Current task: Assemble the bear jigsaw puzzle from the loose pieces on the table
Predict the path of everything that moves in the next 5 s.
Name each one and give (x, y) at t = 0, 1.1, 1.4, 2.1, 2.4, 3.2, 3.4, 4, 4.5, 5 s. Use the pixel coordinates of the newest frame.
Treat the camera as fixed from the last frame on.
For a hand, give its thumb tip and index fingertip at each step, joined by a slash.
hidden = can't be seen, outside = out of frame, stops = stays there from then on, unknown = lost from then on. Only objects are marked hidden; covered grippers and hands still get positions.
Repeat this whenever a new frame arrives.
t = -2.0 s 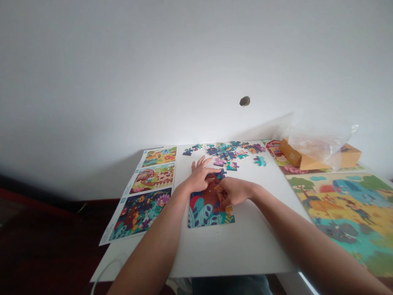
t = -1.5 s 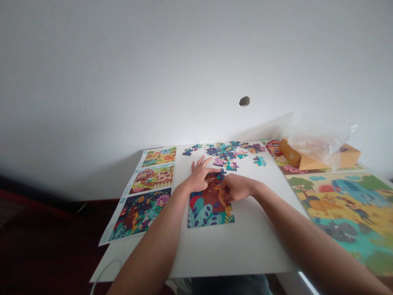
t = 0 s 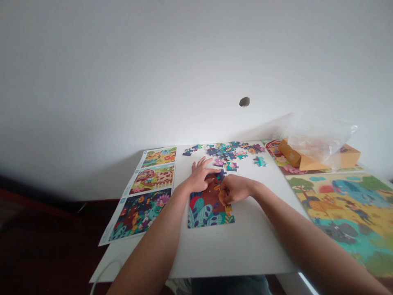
left hand: (208, 181)/(220, 173) (214, 181)/(220, 171) (215, 183)/(222, 174) (217, 183)/(223, 173) stops
right hand: (227, 203)/(228, 201) (227, 175)/(226, 173) (233, 170)/(232, 164) (226, 175)/(224, 175) (230, 171)/(227, 168) (233, 169)/(229, 166) (232, 170)/(229, 166) (231, 170)/(229, 166) (233, 168)/(231, 163) (233, 166)/(235, 162)

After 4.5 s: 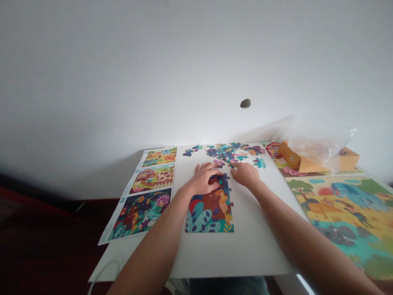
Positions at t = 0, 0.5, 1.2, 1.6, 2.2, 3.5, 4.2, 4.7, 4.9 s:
green and pink puzzle piece: (232, 166) (232, 164) (230, 162) (222, 163) (219, 163) (221, 164) (226, 164) (222, 167) (222, 167)
left hand: (218, 186)/(223, 176) (218, 185)/(223, 176) (219, 178)/(220, 162) (218, 171)/(218, 157) (214, 165)/(216, 155) (216, 171)/(217, 158) (217, 181)/(213, 161) (219, 174)/(218, 162) (218, 173)/(218, 162)
right hand: (233, 169)/(231, 164) (233, 168)/(235, 163) (228, 167)/(235, 164) (221, 167)/(227, 163) (223, 163)/(225, 164) (224, 164)/(227, 168) (230, 162)/(231, 166) (226, 163)/(228, 167) (226, 164)/(228, 167)

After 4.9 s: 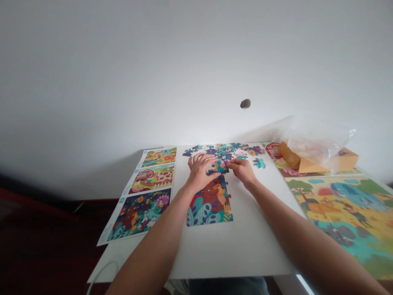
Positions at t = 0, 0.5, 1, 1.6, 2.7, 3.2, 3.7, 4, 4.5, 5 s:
green and pink puzzle piece: (222, 167) (222, 168) (223, 168) (224, 168) (223, 170) (230, 197) (233, 206) (235, 209) (235, 214) (234, 214)
left hand: (218, 173)/(218, 162) (218, 173)/(218, 162) (219, 174)/(219, 162) (219, 175)/(218, 161) (221, 178)/(221, 164) (208, 168)/(208, 167) (212, 172)/(213, 170) (214, 173)/(215, 170) (216, 168)/(217, 166) (218, 192)/(223, 205)
right hand: (226, 164)/(228, 167) (227, 164)/(228, 167) (227, 163)/(227, 167) (227, 163)/(228, 168) (228, 167)/(231, 170) (234, 192)/(237, 193) (238, 201)/(241, 202) (240, 204)/(244, 204) (239, 212)/(247, 205) (238, 212)/(246, 205)

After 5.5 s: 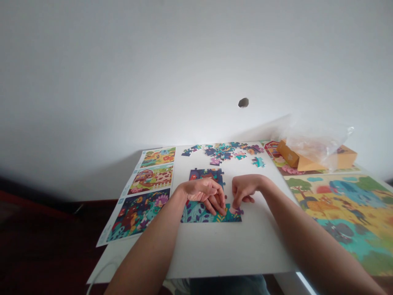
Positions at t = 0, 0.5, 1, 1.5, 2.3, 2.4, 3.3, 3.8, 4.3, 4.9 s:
partly assembled bear puzzle: (204, 195) (204, 195) (204, 195) (204, 195) (206, 197) (206, 197) (209, 201) stops
green and pink puzzle piece: (233, 213) (233, 213) (233, 213) (233, 214) (236, 215) (236, 215) (240, 218) stops
left hand: (216, 193)/(223, 204) (216, 196)/(223, 204) (214, 196)/(221, 204) (213, 197)/(219, 204) (205, 166)/(207, 165) (206, 169)/(209, 169) (214, 174)/(215, 173) (214, 174)/(215, 173) (213, 174)/(215, 173) (213, 174)/(217, 168)
right hand: (236, 212)/(245, 205) (236, 213)/(244, 201) (236, 214)/(243, 203) (234, 215)/(238, 206) (223, 181)/(220, 177) (223, 181)/(220, 177) (223, 179)/(219, 173) stops

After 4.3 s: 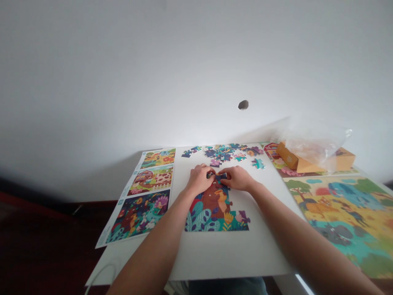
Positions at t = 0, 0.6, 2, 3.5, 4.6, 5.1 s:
pink and purple puzzle piece: (216, 163) (216, 163) (213, 164) (212, 167) (207, 164) (206, 163)
left hand: (214, 175)/(215, 174) (213, 176)/(217, 169) (216, 177)/(217, 167) (199, 171)/(209, 165) (204, 168)/(206, 166) (208, 170)/(208, 164)
right hand: (223, 180)/(219, 175) (223, 180)/(219, 175) (225, 172)/(223, 165) (230, 174)/(226, 175) (239, 166)/(237, 164) (243, 162)/(242, 159)

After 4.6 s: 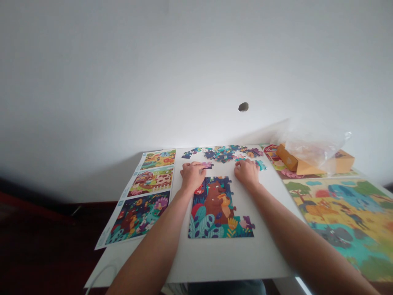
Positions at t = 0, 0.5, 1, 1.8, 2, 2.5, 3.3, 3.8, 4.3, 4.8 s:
navy puzzle piece with orange figure: (249, 154) (249, 154) (245, 158) (221, 167) (221, 171) (222, 172) (219, 167) stops
left hand: (205, 169)/(206, 168) (208, 172)/(208, 165) (214, 177)/(215, 172) (215, 169)/(217, 166) (210, 170)/(214, 166) (213, 174)/(216, 166) (213, 167)/(214, 164) stops
right hand: (239, 168)/(237, 165) (244, 164)/(242, 161) (246, 162)/(245, 161) (221, 172)/(218, 162) (224, 172)/(224, 159) (226, 173)/(224, 162) (224, 165)/(226, 173) stops

